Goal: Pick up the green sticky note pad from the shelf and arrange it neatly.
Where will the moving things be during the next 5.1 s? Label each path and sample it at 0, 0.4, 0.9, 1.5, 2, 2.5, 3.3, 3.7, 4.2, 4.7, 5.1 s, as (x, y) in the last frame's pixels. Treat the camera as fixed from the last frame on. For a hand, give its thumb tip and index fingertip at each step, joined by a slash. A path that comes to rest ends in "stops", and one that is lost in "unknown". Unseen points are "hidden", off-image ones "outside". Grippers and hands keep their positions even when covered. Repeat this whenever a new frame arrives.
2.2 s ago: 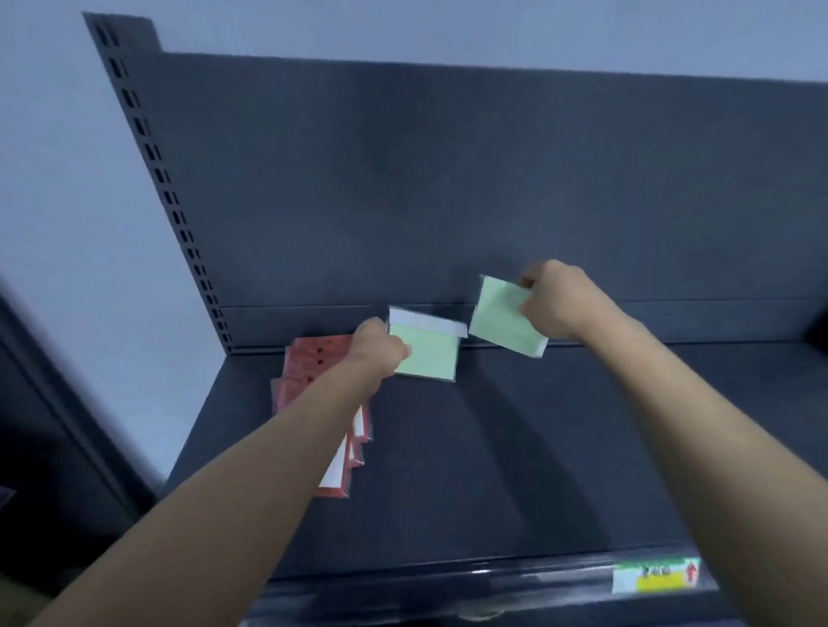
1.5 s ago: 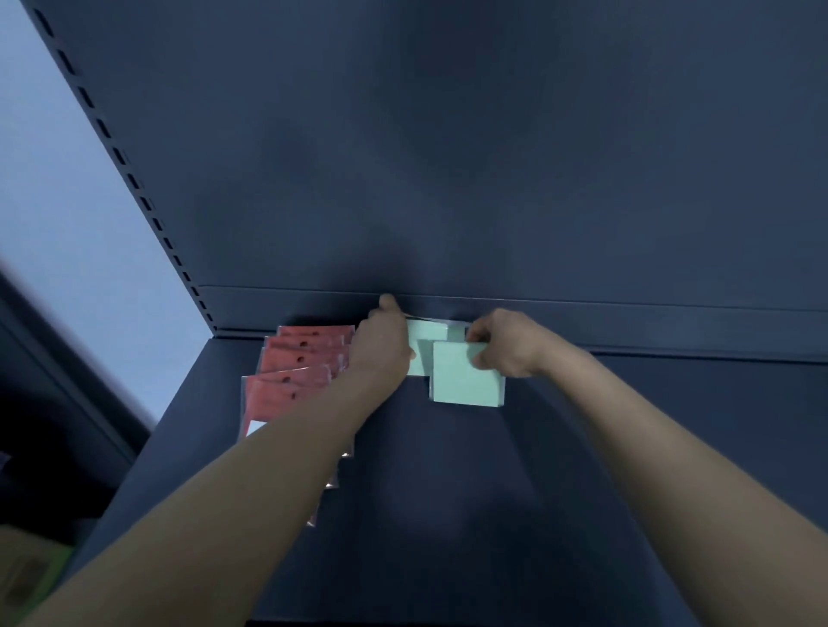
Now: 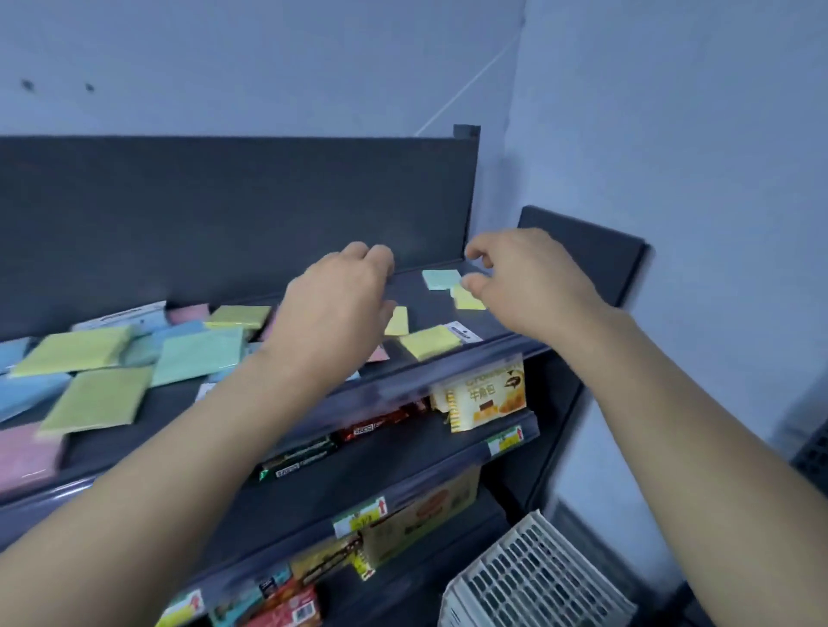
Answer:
green sticky note pad: (441, 278) (441, 278) (441, 278) (421, 258) (278, 264) (277, 249) outside hidden outside outside outside
green sticky note pad: (198, 354) (198, 354) (198, 354) (198, 354) (204, 354) (202, 320) (820, 482) outside outside outside outside
left hand: (388, 284)/(383, 263) (325, 262)/(319, 249) (379, 244)/(377, 236) (342, 264)/(340, 258) (192, 366)/(191, 328) (177, 309)/(175, 301) (774, 455)/(772, 443) outside outside outside outside
right hand: (472, 268)/(478, 259) (421, 249)/(426, 242) (442, 259)/(459, 257) (430, 250)/(425, 249) (290, 251)/(276, 249) (292, 237)/(285, 232) outside unknown

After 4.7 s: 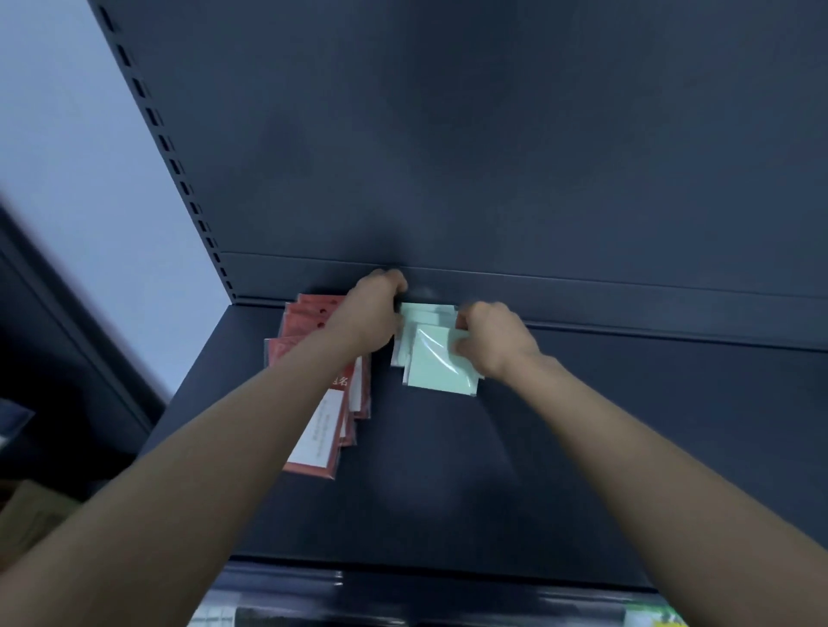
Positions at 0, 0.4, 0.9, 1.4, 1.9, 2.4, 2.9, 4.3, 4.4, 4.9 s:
left hand: (393, 316)/(400, 291) (350, 277)/(359, 255) outside unknown
right hand: (471, 341)/(464, 335) (422, 285)/(430, 273) outside unknown

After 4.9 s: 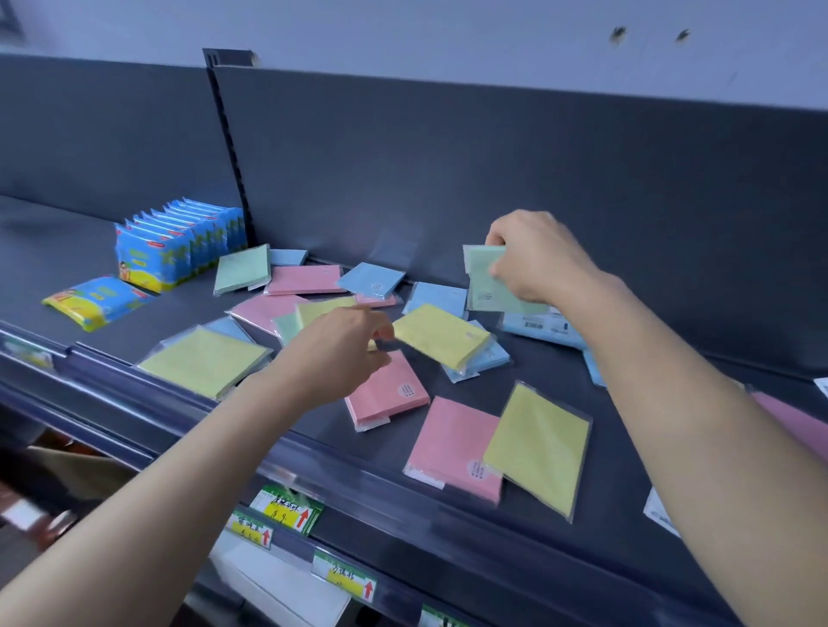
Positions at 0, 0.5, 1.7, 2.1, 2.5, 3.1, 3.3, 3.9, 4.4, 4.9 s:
green sticky note pad: (498, 279) (396, 284) (687, 374) hidden hidden hidden hidden hidden hidden hidden
green sticky note pad: (287, 328) (300, 337) (563, 326) hidden hidden hidden hidden hidden hidden hidden
left hand: (387, 346)/(390, 330) (311, 357)/(296, 315) (539, 312)/(536, 305) unknown
right hand: (514, 264)/(497, 257) (393, 263)/(404, 255) (760, 383)/(724, 346) unknown

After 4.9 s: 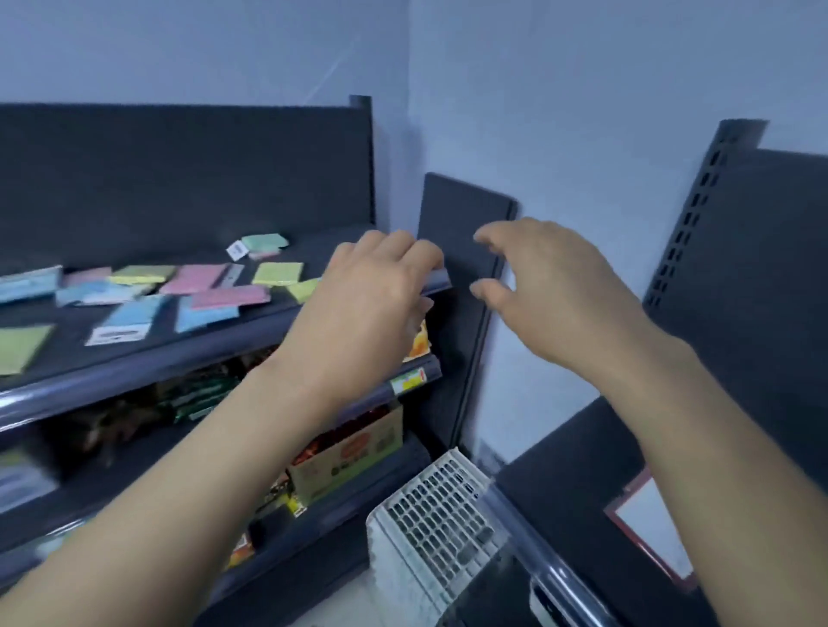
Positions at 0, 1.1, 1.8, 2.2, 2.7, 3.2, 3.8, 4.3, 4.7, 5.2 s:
green sticky note pad: hidden outside outside outside outside outside (169, 218) (168, 213) (204, 243) (441, 349)
small green sticky note pad with hang tag: (264, 242) (264, 242) (264, 242) (264, 242) (264, 242) (264, 242) (252, 240) (256, 227) (298, 232) (553, 319)
left hand: (419, 299)/(424, 270) outside outside outside outside outside (165, 215)/(157, 208) (157, 205)/(152, 198) (202, 236)/(195, 234) (450, 340)/(436, 332)
right hand: (474, 268)/(476, 236) outside outside outside outside (61, 234)/(72, 226) (239, 242)/(261, 237) (256, 219)/(266, 215) (297, 228)/(304, 217) (566, 321)/(584, 311)

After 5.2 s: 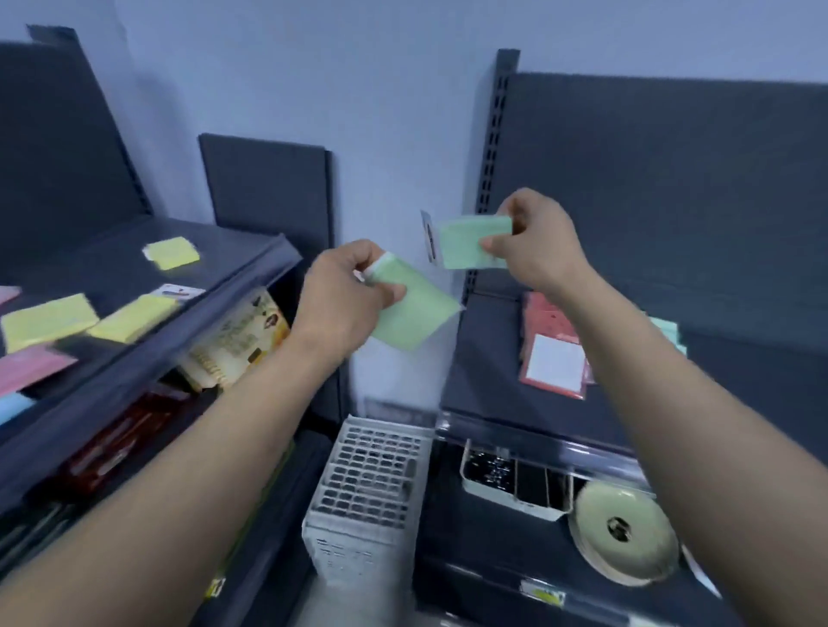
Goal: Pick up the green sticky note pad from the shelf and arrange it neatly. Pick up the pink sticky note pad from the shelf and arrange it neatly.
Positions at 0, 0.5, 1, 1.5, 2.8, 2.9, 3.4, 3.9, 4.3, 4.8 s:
green sticky note pad: (411, 303) (663, 371) (648, 347) stops
small green sticky note pad with hang tag: (471, 242) (740, 301) (669, 373) stops
pink sticky note pad: (28, 368) (28, 368) (28, 368) (28, 368) (28, 368) (28, 368) outside outside outside outside
left hand: (401, 294)/(390, 291) (659, 358)/(650, 336) (631, 343)/(628, 331) (625, 299)/(625, 297) outside outside outside outside outside outside
right hand: (485, 239)/(499, 224) (755, 298)/(765, 289) (679, 379)/(697, 366) (676, 325)/(672, 307) outside outside outside outside outside outside

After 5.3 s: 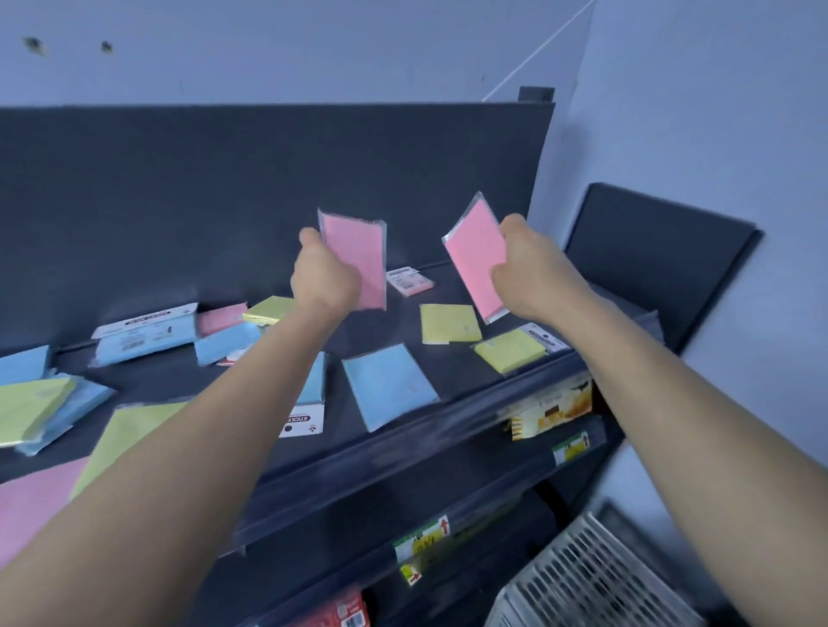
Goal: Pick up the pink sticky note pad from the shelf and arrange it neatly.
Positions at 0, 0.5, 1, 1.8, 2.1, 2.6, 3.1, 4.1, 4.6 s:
pink sticky note pad: (479, 257) (783, 390) outside outside hidden hidden hidden hidden hidden
pink sticky note pad with hang tag: (353, 261) (644, 335) hidden hidden hidden hidden hidden hidden hidden
left hand: (339, 266)/(328, 242) (598, 330)/(607, 315) outside unknown
right hand: (516, 264)/(505, 252) outside unknown

